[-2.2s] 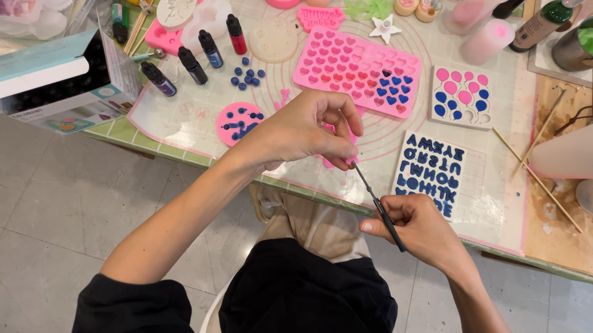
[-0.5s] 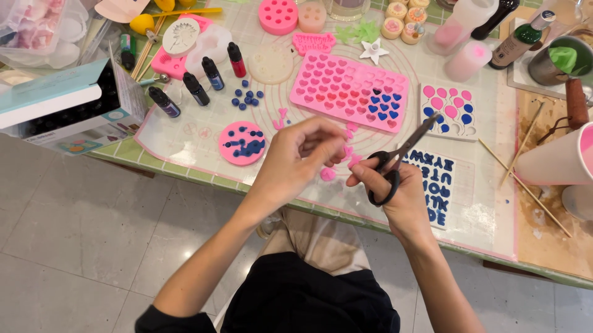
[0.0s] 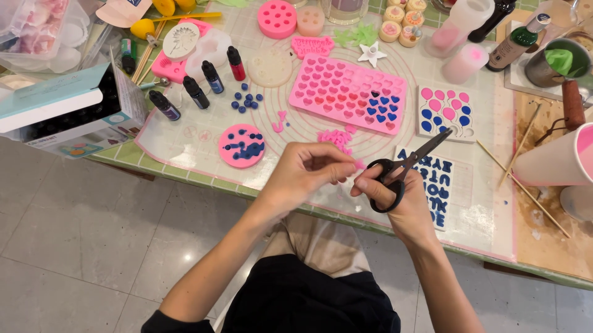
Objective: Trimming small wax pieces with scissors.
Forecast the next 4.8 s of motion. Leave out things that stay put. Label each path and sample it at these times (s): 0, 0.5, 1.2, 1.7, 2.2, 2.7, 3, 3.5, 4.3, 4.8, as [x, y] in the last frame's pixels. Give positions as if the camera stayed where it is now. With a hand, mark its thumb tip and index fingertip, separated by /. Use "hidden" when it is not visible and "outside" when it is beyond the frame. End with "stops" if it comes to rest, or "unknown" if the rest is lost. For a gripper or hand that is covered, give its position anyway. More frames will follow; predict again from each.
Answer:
black-handled scissors: [404, 168] [401, 168] [369, 207] [369, 207] [371, 209] [373, 208] [379, 211] [399, 209] [417, 190] [416, 186]
small pink wax piece: [359, 166] [352, 178] [354, 155] [361, 157] [361, 160] [361, 160] [346, 167] [350, 165] [365, 158] [372, 162]
left hand: [351, 170]/[353, 166] [355, 172]/[351, 176] [346, 150]/[350, 149] [354, 152]/[355, 155] [355, 155]/[356, 158] [355, 154]/[355, 157] [343, 153]/[345, 156] [349, 162]/[348, 165] [356, 157]/[360, 157] [365, 164]/[364, 157]
right hand: [363, 179]/[361, 182] [360, 184]/[358, 184] [358, 224]/[360, 236] [356, 225]/[363, 237] [356, 227]/[368, 241] [356, 224]/[372, 242] [371, 233]/[388, 242] [376, 224]/[399, 235] [370, 167]/[373, 162] [370, 172]/[373, 166]

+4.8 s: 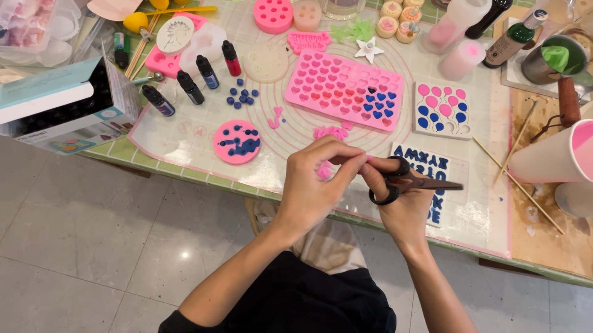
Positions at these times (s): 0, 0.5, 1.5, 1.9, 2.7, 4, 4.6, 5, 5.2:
black-handled scissors: [411, 181] [416, 176] [412, 188] [422, 194] [414, 197] [404, 186] [389, 197] [357, 206] [357, 205]
small pink wax piece: [367, 158] [368, 165] [357, 165] [359, 185] [353, 173] [272, 114] stops
small pink wax piece: [323, 170] [323, 170] [323, 170] [323, 170] [323, 170] [323, 170] [331, 167] [357, 167] [358, 168]
left hand: [360, 160]/[359, 153] [357, 164]/[359, 163] [355, 166]/[353, 169] [352, 185]/[350, 188] [344, 166]/[341, 165] [314, 166]/[319, 159] [324, 175]/[327, 164] [347, 168]/[346, 151] [349, 170]/[346, 152]
right hand: [366, 168]/[369, 161] [365, 173]/[366, 175] [369, 170]/[372, 161] [367, 187]/[365, 176] [363, 178]/[369, 173] [381, 196]/[372, 204] [370, 209]/[356, 219] [351, 223]/[340, 230] [349, 220]/[342, 231]

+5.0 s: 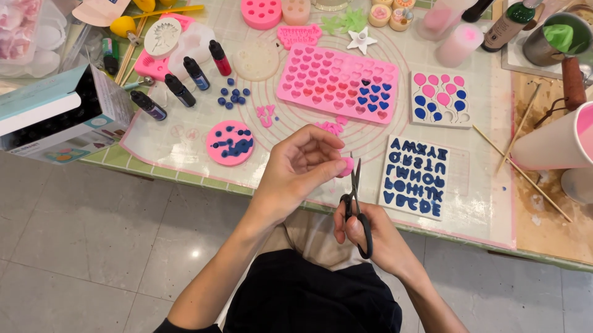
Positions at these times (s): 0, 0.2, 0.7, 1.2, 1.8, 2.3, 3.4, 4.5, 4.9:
black-handled scissors: [356, 203] [355, 202] [357, 202] [355, 202] [358, 202] [358, 217] [363, 218] stops
small pink wax piece: [345, 166] [347, 168] [349, 168] [346, 170] [327, 160] [332, 168] [341, 168] [327, 181] [326, 181]
left hand: [341, 166]/[340, 148] [344, 168]/[340, 149] [345, 167]/[340, 150] [343, 168]/[338, 151] [327, 166]/[330, 149] [328, 165]/[334, 154] [337, 164]/[343, 156] [331, 171]/[335, 165] [332, 172]/[334, 165]
right hand: [348, 221]/[340, 228] [346, 219]/[342, 229] [348, 216]/[348, 231] [343, 216]/[353, 239] [380, 203]/[352, 247] [356, 236]/[368, 253] [351, 236]/[374, 254] [355, 245]/[383, 250] [354, 242]/[385, 251]

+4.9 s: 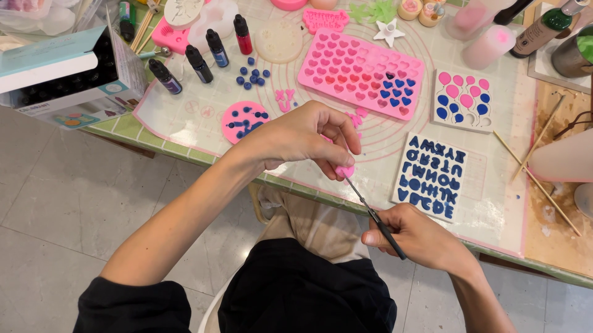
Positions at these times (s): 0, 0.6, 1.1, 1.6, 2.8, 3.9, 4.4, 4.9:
black-handled scissors: [373, 215] [372, 213] [371, 211] [399, 167] [399, 178] [423, 183] [431, 189] [424, 172]
small pink wax piece: [345, 170] [347, 167] [349, 168] [348, 135] [350, 149] [362, 163] [363, 167] [362, 157]
left hand: [352, 161]/[354, 155] [353, 160]/[356, 152] [355, 160]/[357, 152] [346, 130]/[349, 120] [343, 146]/[335, 134] [352, 159]/[355, 142] [353, 160]/[356, 143] [357, 155]/[359, 132]
right hand: [362, 235]/[391, 247] [362, 233]/[388, 250] [360, 232]/[386, 250] [367, 182]/[354, 195] [353, 163]/[359, 150] [368, 168]/[371, 152] [373, 164]/[376, 154] [368, 161]/[362, 162]

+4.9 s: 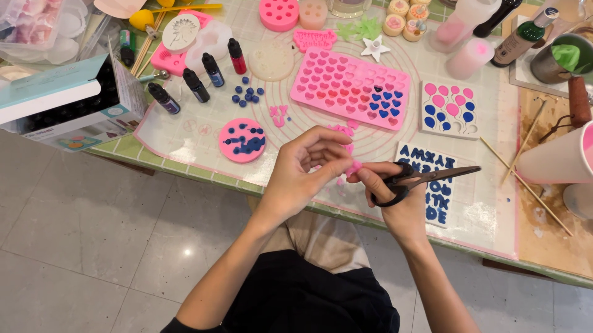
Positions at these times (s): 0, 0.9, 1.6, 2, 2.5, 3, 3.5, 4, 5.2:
black-handled scissors: [414, 179] [353, 199] [357, 202] [356, 204] [370, 195] [374, 180] [370, 182] [366, 197] [384, 193]
small pink wax piece: [354, 167] [348, 158] [348, 159] [345, 164] [335, 172] [336, 179] [333, 176] [344, 161] [354, 174]
left hand: [349, 166]/[350, 144] [339, 157]/[345, 155] [340, 159]/[346, 161] [337, 161]/[343, 164] [325, 168]/[334, 167] [326, 179]/[334, 178] [321, 171]/[329, 169] [330, 159]/[340, 156] [349, 174]/[352, 169]
right hand: [360, 171]/[355, 172] [355, 204]/[331, 230] [356, 211]/[350, 239] [350, 213]/[354, 246] [364, 195]/[352, 238] [346, 185]/[338, 204] [367, 178]/[343, 213] [399, 186]/[373, 247] [369, 223]/[411, 204]

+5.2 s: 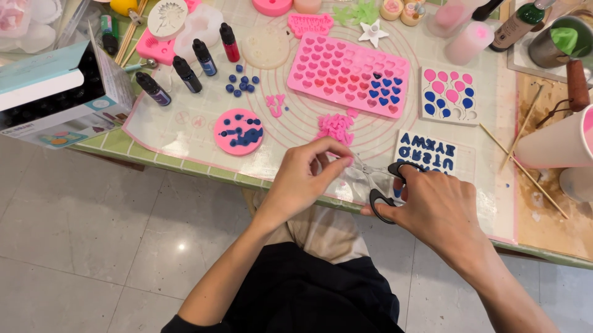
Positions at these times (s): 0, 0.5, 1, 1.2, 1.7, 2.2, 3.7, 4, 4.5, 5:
black-handled scissors: [380, 180] [399, 174] [379, 185] [371, 188] [368, 191] [374, 198] [387, 218] [387, 216] [411, 155] [409, 135]
small pink wax piece: [350, 161] [334, 141] [346, 141] [352, 138] [356, 140] [353, 148] [345, 179] [345, 177] [348, 169] [365, 150]
left hand: [346, 162]/[349, 156] [329, 142]/[340, 131] [339, 142]/[346, 128] [343, 142]/[346, 128] [346, 143]/[349, 131] [343, 146]/[347, 136] [344, 175]/[354, 169] [344, 172]/[353, 167] [346, 164]/[355, 155] [356, 152]/[359, 149]
right hand: [365, 211]/[407, 192] [397, 196]/[403, 197] [384, 206]/[352, 217] [392, 214]/[350, 221] [374, 214]/[370, 226] [377, 215]/[386, 237] [396, 239]/[418, 248] [393, 236]/[417, 246] [387, 184]/[375, 187] [374, 158]/[368, 157]

